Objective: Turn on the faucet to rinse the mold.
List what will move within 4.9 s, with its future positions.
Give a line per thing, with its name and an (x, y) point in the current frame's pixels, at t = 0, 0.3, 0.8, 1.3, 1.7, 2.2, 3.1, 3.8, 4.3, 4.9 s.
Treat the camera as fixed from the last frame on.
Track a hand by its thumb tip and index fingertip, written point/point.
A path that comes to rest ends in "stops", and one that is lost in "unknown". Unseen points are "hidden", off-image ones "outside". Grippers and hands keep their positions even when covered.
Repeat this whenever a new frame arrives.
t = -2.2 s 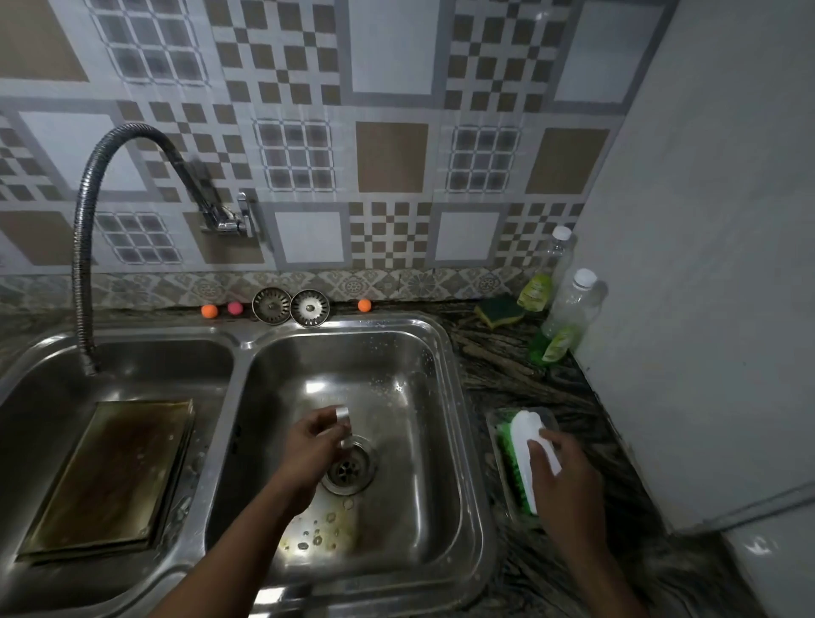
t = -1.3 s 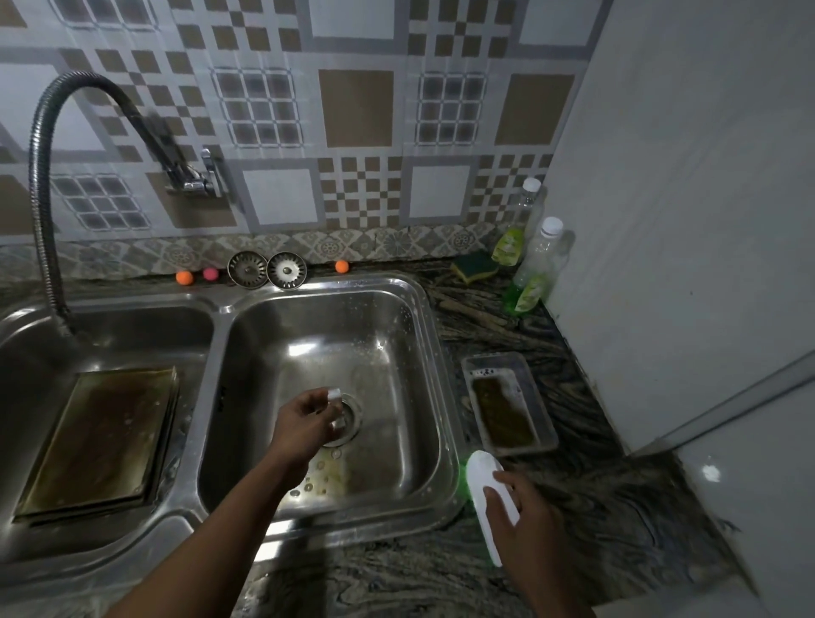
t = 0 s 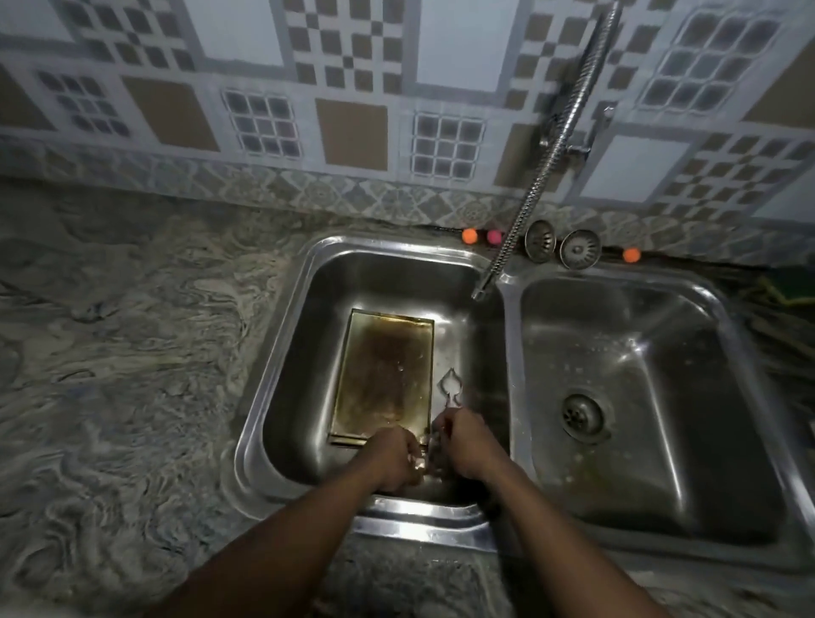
chrome faucet handle: (599, 134) (599, 134) (599, 134) (599, 134) (599, 142) (593, 158) stops
rounded metal cookie mold: (418, 459) (416, 459) (418, 455) (456, 324) (469, 299) (445, 335) (423, 336) (456, 323) stops
left hand: (423, 476)/(420, 458) (416, 478)/(418, 463) (420, 465)/(421, 445) (481, 335)/(467, 309) (484, 301)/(481, 277) (461, 333)/(462, 329) (427, 338)/(432, 327) (450, 317)/(459, 315) (456, 321)/(455, 311) (444, 312)/(463, 321)
right hand: (442, 440)/(434, 441) (438, 453)/(434, 454) (462, 386)/(454, 390) (614, 183)/(611, 171) (607, 136)/(597, 141) (503, 319)/(494, 309) (450, 340)/(452, 331) (449, 349)/(442, 337) (466, 324)/(464, 309) (464, 328)/(468, 314)

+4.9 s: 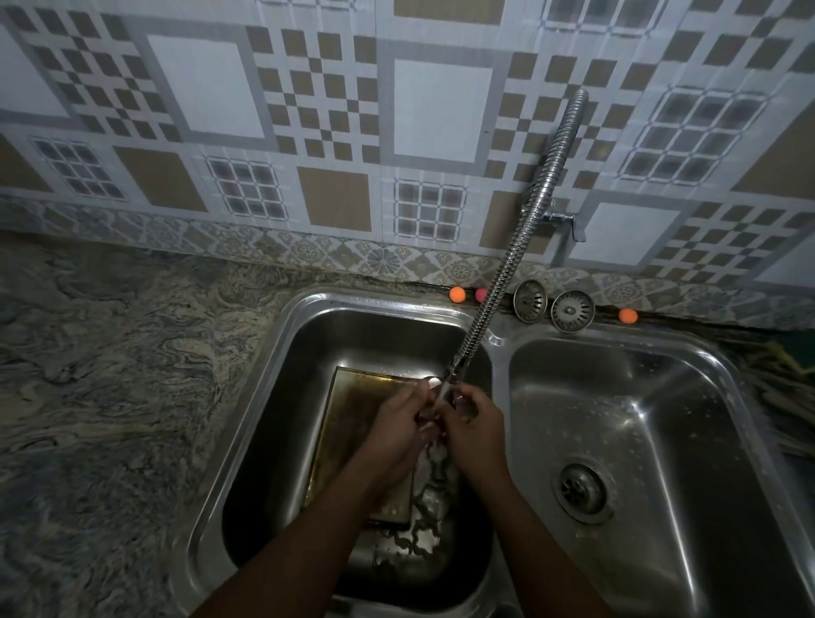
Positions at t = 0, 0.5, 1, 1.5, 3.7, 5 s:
rounded metal cookie mold: (439, 396) (425, 400) (450, 387) (599, 477) (537, 509) (537, 509)
small metal cookie mold: (432, 501) (432, 501) (432, 501) (432, 501) (440, 490) (419, 404)
left hand: (420, 384)/(442, 392) (426, 405)/(432, 411) (438, 381)/(439, 366) (601, 493)/(601, 486) (439, 476)/(437, 463) (404, 404)/(406, 396)
right hand: (442, 401)/(447, 386) (444, 404)/(436, 400) (444, 381)/(434, 377) (616, 475)/(606, 489) (443, 468)/(429, 481) (419, 409)/(417, 390)

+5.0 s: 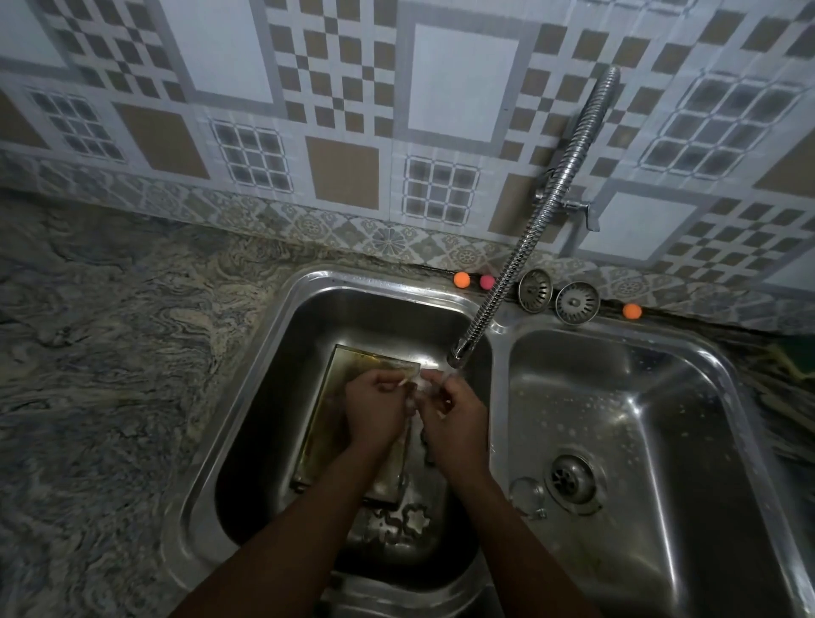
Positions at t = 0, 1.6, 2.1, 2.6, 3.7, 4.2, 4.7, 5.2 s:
small metal cookie mold: (419, 387) (562, 512) (568, 558) (553, 562) (540, 556) stops
pointed metal cookie mold: (432, 437) (432, 437) (432, 437) (432, 437) (436, 435) (423, 418) (431, 380) (438, 381)
left hand: (403, 386)/(406, 378) (556, 507)/(573, 512) (570, 547)/(572, 553) (571, 532)/(563, 539) (429, 419)/(442, 422) (418, 411)/(420, 403) (419, 388)/(431, 386) (434, 381)/(444, 371)
right hand: (419, 392)/(418, 373) (582, 491)/(579, 503) (581, 549)/(579, 552) (576, 548)/(574, 546) (443, 417)/(425, 429) (426, 408)/(413, 411) (429, 403)/(424, 400) (451, 385)/(455, 369)

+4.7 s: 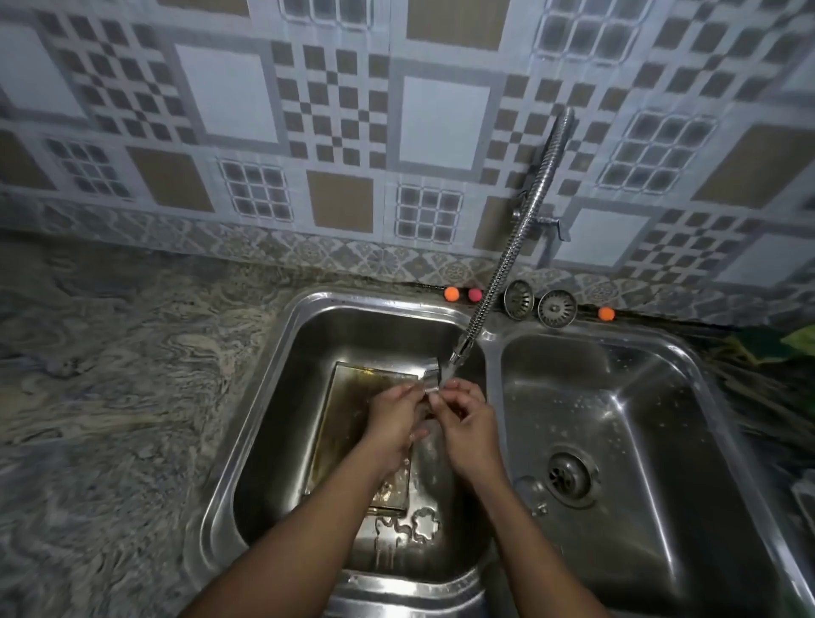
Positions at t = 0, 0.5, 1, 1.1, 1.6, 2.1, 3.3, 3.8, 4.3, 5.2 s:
pointed metal cookie mold: (433, 382) (440, 382) (443, 374) (441, 377) (435, 381) (546, 432) (612, 544) (593, 544) stops
flower-shaped metal cookie mold: (424, 522) (424, 522) (424, 522) (424, 522) (424, 522) (424, 522) (424, 522) (425, 516) (425, 510) (427, 409)
left hand: (423, 390)/(434, 387) (437, 382)/(445, 373) (436, 360)/(448, 367) (431, 363)/(443, 367) (428, 366)/(418, 357) (531, 427)/(520, 413) (600, 537)/(607, 545) (545, 439)/(550, 447) (422, 507)/(431, 517) (428, 401)/(423, 385)
right hand: (434, 402)/(429, 400) (452, 384)/(454, 370) (452, 379)/(448, 377) (457, 377)/(449, 380) (449, 380)/(437, 378) (563, 417)/(547, 433) (614, 538)/(614, 538) (559, 439)/(557, 457) (438, 487)/(438, 494) (434, 400)/(427, 404)

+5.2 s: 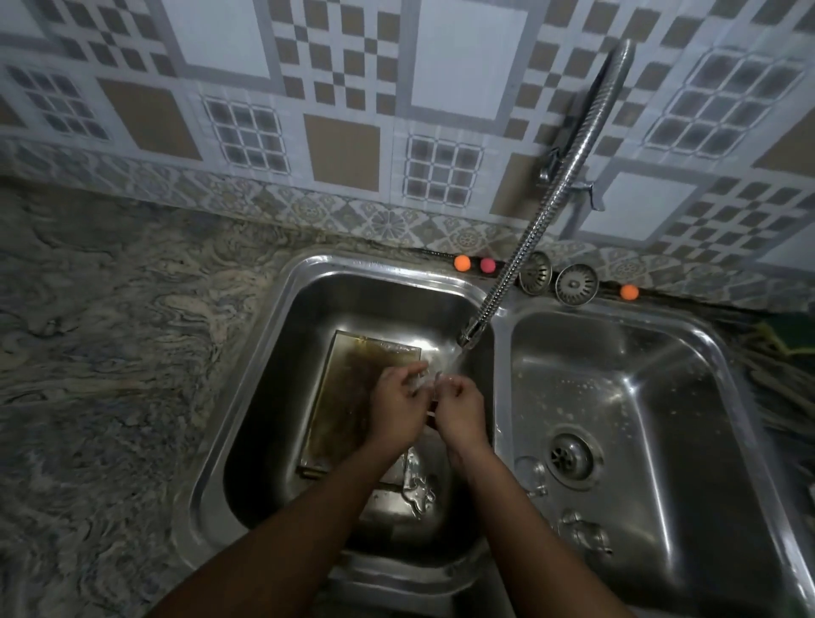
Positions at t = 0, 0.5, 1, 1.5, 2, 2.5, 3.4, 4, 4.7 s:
flower-shaped metal cookie mold: (429, 386) (443, 368) (444, 357) (448, 365) (433, 356) (569, 412) (645, 540) (635, 551) (635, 551)
left hand: (430, 381)/(426, 363) (446, 349)/(455, 353) (435, 366)/(434, 351) (445, 359)/(457, 357) (439, 352)/(433, 340) (570, 411)/(568, 395) (643, 532)/(651, 548) (614, 468)/(627, 479) (423, 500)/(418, 509)
right hand: (437, 381)/(429, 384) (443, 381)/(443, 372) (437, 365)/(436, 362) (457, 363)/(460, 357) (450, 352)/(440, 352) (589, 392)/(565, 403) (666, 530)/(662, 538) (644, 470)/(641, 482) (432, 467)/(428, 470)

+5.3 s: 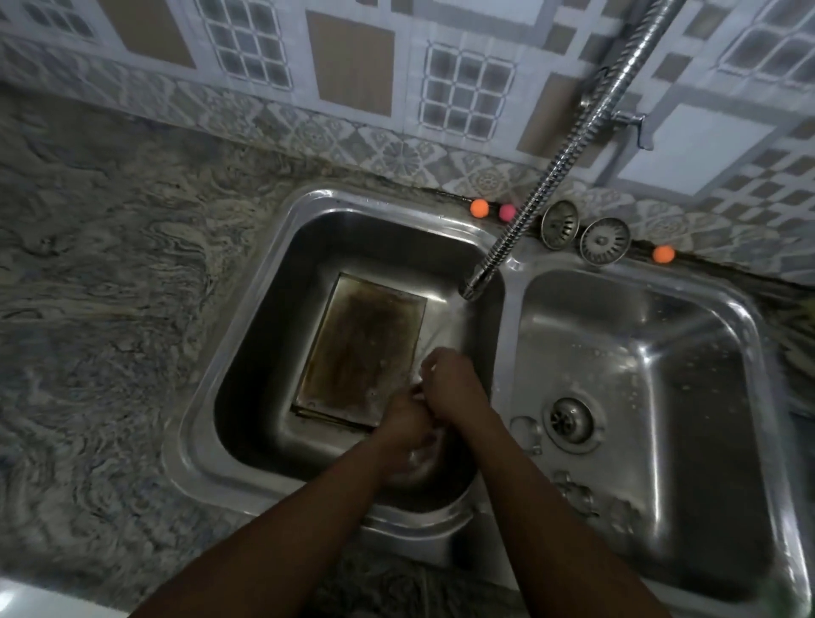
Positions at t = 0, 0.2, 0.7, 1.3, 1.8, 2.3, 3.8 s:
figure-shaped metal cookie mold: (419, 389) (417, 322) (440, 310) (444, 320) (429, 322) (439, 316) (446, 305)
left hand: (433, 409)/(441, 407) (411, 324)/(431, 327) (434, 295)/(434, 298) (441, 300)/(458, 313) (427, 319)/(425, 309) (442, 311)/(435, 287) (445, 302)/(446, 292)
right hand: (423, 373)/(428, 376) (421, 333)/(418, 331) (449, 306)/(444, 295) (449, 314)/(450, 324) (431, 326)/(429, 322) (465, 306)/(453, 313) (453, 297)/(441, 311)

